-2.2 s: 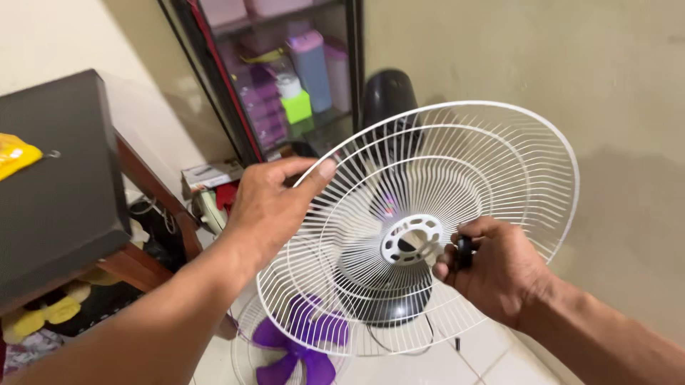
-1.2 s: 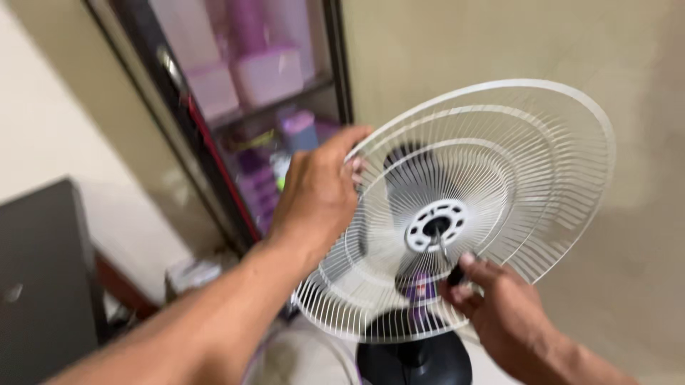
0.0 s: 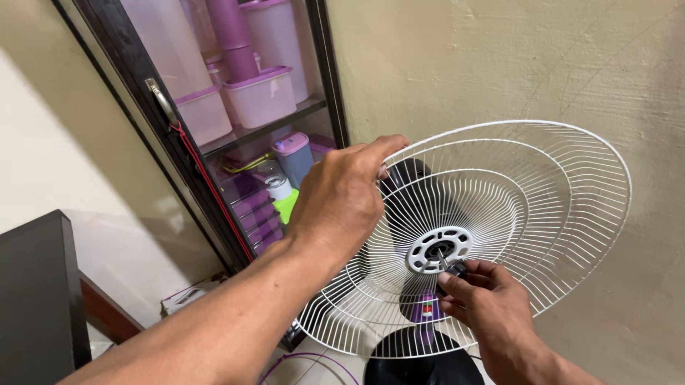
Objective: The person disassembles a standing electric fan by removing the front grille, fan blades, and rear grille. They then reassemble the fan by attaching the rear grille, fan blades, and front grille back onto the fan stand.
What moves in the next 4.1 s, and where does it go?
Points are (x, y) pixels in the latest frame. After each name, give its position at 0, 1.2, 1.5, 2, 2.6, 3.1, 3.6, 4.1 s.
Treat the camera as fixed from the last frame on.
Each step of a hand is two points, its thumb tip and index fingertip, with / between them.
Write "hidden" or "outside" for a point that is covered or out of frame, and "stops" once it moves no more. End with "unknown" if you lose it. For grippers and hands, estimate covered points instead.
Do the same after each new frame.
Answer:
white wire rear fan grille: (440, 249) (437, 240) (440, 235) (432, 228) (429, 229) (426, 230) (425, 233) (429, 229)
black grille lock nut: (454, 275) (466, 291) (457, 253) (445, 233) (442, 235) (439, 237) (436, 239) (439, 231)
left hand: (361, 173)/(404, 137) (358, 166)/(398, 131) (362, 167)/(398, 129) (368, 154)/(403, 120) (367, 153)/(404, 121) (367, 155)/(405, 122) (360, 161)/(395, 127) (361, 152)/(399, 118)
right hand: (444, 275)/(461, 269) (449, 291)/(484, 288) (436, 254)/(475, 252) (431, 240)/(465, 237) (459, 235)/(436, 263) (452, 233)/(450, 256) (449, 251)/(453, 260) (449, 251)/(438, 247)

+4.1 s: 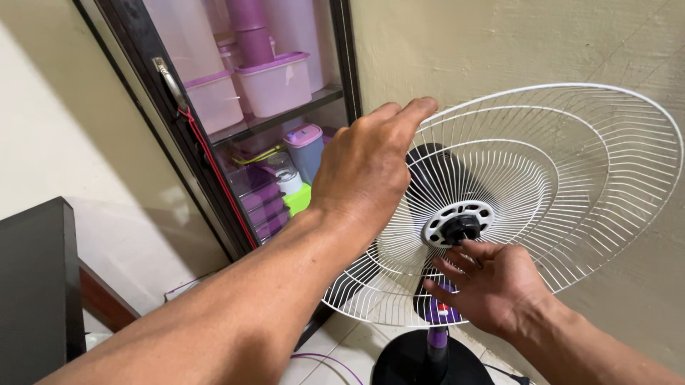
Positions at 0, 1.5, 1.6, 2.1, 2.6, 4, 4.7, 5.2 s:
black grille lock nut: (460, 229) (457, 233) (455, 232) (458, 237) (457, 234) (459, 237) (451, 242) (450, 243)
left hand: (385, 137)/(429, 101) (353, 194)/(342, 162) (334, 225)/(326, 204) (320, 249)/(322, 240) (320, 251)/(317, 239) (327, 270)/(326, 255) (318, 277)/(318, 263) (319, 278)/(322, 266)
right hand: (470, 250)/(458, 246) (470, 224)/(464, 230) (474, 222)/(468, 233) (452, 236)/(464, 236) (444, 236)/(451, 242) (452, 239)/(473, 246) (455, 239)/(468, 237) (455, 241)/(462, 242)

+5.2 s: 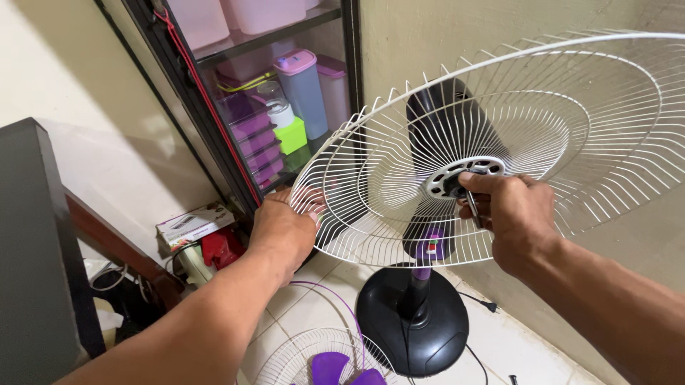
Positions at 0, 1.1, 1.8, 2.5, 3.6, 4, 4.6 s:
white wire rear fan grille: (466, 176) (490, 156) (452, 172) (447, 152) stops
black grille lock nut: (460, 183) (476, 176) (488, 130) stops
left hand: (316, 217)/(320, 205) (330, 224)/(343, 210) (373, 117)/(367, 91) outside/(293, 376) outside outside outside
right hand: (466, 181)/(472, 183) (486, 171)/(502, 171) (529, 214)/(497, 240) outside outside outside outside

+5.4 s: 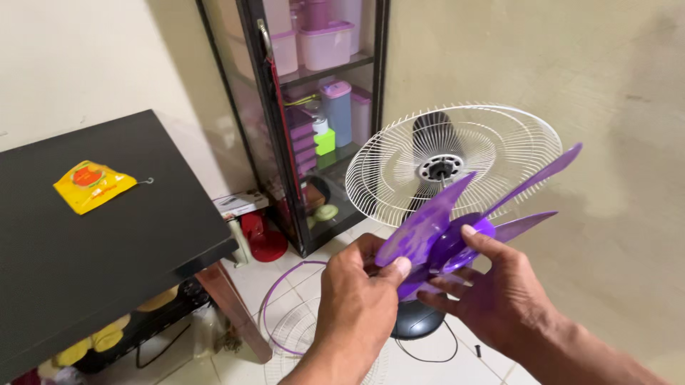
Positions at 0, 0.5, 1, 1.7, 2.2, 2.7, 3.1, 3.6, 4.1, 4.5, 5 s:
white wire rear fan grille: (441, 167) (441, 167) (441, 167) (441, 167) (441, 167) (448, 178) (449, 176) (447, 175) (445, 174) (442, 175) (438, 167)
purple five-blade fan propeller: (460, 244) (554, 209) (536, 207) (495, 188) (483, 201) (455, 192) (447, 184) (444, 184) (443, 188) (442, 191) (437, 168)
left hand: (406, 260)/(397, 261) (414, 216)/(411, 193) (469, 191)/(453, 185) (416, 170)/(411, 168) (401, 136)/(384, 115) (401, 139)/(389, 126) (381, 142)/(385, 128) (378, 141)/(382, 129) (375, 142)/(382, 128) (372, 152)/(379, 135) (371, 150)/(378, 136)
right hand: (465, 229)/(452, 241) (579, 205)/(547, 209) (566, 203)/(534, 218) (540, 183)/(490, 193) (514, 203)/(480, 207) (493, 182)/(460, 198) (477, 183)/(445, 196) (474, 187)/(430, 203) (468, 193)/(428, 196) (470, 194)/(435, 198) (454, 170)/(424, 173)

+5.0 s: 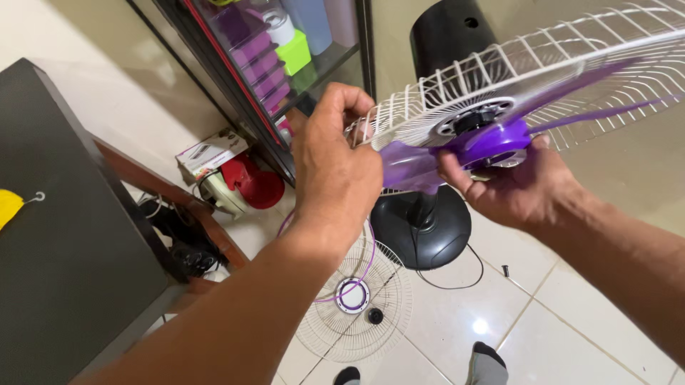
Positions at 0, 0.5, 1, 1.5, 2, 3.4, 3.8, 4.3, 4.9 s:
white wire rear fan grille: (474, 115) (484, 117) (525, 94) (525, 94) (525, 94) (525, 94) (525, 94) (505, 80) (499, 89)
purple five-blade fan propeller: (486, 144) (492, 150) (513, 122) stops
black round blade cap: (375, 315) (375, 315) (375, 315) (375, 315) (375, 315) (539, 200) (571, 173) (539, 163) (507, 141)
left hand: (358, 141)/(368, 113) (367, 131)/(376, 111) (422, 224)/(399, 179) (415, 269)/(403, 249) (386, 295)/(368, 283) (505, 215)/(468, 165) (470, 128)/(448, 44) (447, 79)/outside (402, 78)/(434, 18)
right hand: (510, 129)/(454, 136) (540, 145)/(484, 152) (552, 138)/(507, 157) (554, 217)/(534, 231) (438, 243)/(438, 244) (591, 202)/(556, 210) (628, 174)/(608, 179) (557, 167)/(564, 160) (510, 149)/(532, 144)

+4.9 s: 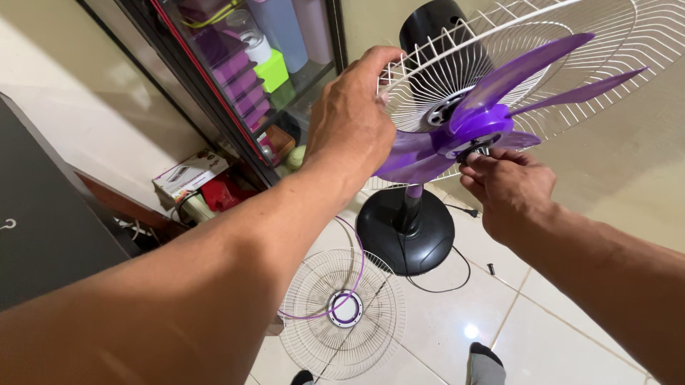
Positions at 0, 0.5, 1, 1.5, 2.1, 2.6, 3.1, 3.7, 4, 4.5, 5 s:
white wire rear fan grille: (460, 107) (458, 107) (459, 104) (462, 104) (465, 99) (462, 97) (461, 96) (471, 88) stops
purple five-blade fan propeller: (473, 130) (473, 130) (473, 130) (473, 130) (473, 130) (473, 130) (473, 130) (473, 130) (473, 130) (480, 117) (485, 120)
black round blade cap: (474, 152) (477, 147) (478, 147) (480, 146) (481, 145) (478, 143) (482, 138) (478, 139) (469, 136) (479, 132) (482, 136)
left hand: (374, 103)/(397, 52) (363, 110)/(393, 55) (363, 105)/(394, 51) (368, 105)/(398, 52) (368, 96)/(395, 42) (361, 99)/(388, 44) (359, 101)/(389, 42) (369, 96)/(357, 43) (420, 164)/(388, 158) (423, 119)/(419, 118) (431, 120)/(430, 119)
right hand: (475, 159)/(494, 153) (493, 152)/(493, 149) (492, 148)/(468, 157) (494, 146)/(481, 160) (495, 144)/(476, 150) (493, 141)/(471, 152) (484, 148)/(488, 145) (490, 139)/(489, 135) (474, 142)/(469, 142) (482, 142)/(476, 140) (485, 146)/(492, 137)

